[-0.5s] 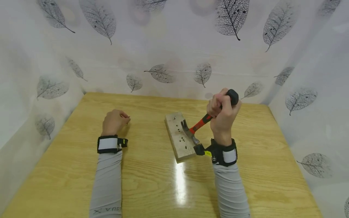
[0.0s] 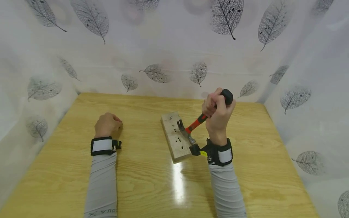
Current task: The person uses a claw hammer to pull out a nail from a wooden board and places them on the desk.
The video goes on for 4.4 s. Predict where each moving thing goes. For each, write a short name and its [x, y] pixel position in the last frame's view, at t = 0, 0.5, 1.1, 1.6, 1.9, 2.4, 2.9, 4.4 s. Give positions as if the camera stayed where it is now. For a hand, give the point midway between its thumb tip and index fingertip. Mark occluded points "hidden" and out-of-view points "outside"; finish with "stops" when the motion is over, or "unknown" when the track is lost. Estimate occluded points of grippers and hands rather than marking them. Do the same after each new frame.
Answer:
red and black claw hammer: [199, 121] [199, 120] [202, 120] [199, 119] [192, 118] [182, 107] [179, 104] [174, 96]
left hand: [121, 124] [120, 127] [120, 125] [158, 118] [164, 122] stops
right hand: [214, 99] [212, 100] [214, 99] [212, 99] [202, 100] [181, 81] [173, 77] [165, 67]

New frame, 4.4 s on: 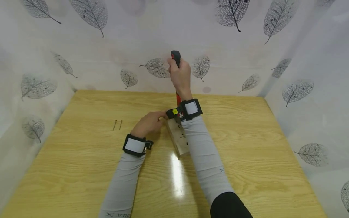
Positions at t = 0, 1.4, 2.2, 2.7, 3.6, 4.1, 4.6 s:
red and black claw hammer: [178, 92] [190, 100] [199, 105] [206, 108] [208, 110] [209, 112] [206, 112]
left hand: [165, 120] [166, 118] [168, 118] [168, 117] [177, 111] [179, 112] [176, 108]
right hand: [168, 62] [193, 74] [210, 86] [221, 91] [220, 93] [221, 95] [218, 94]

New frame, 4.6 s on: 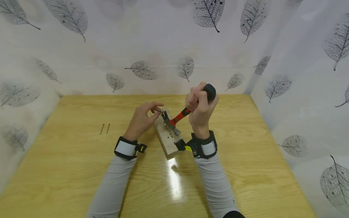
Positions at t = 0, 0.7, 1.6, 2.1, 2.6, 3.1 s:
red and black claw hammer: [185, 112] [188, 112] [186, 114] [187, 113] [194, 114] [207, 115]
thin metal nail: [162, 114] [129, 118] hidden hidden hidden hidden
left hand: [161, 109] [130, 113] [116, 123] [116, 123] [116, 116] [122, 114]
right hand: [196, 94] [200, 93] [195, 93] [195, 93] [203, 90] [215, 91]

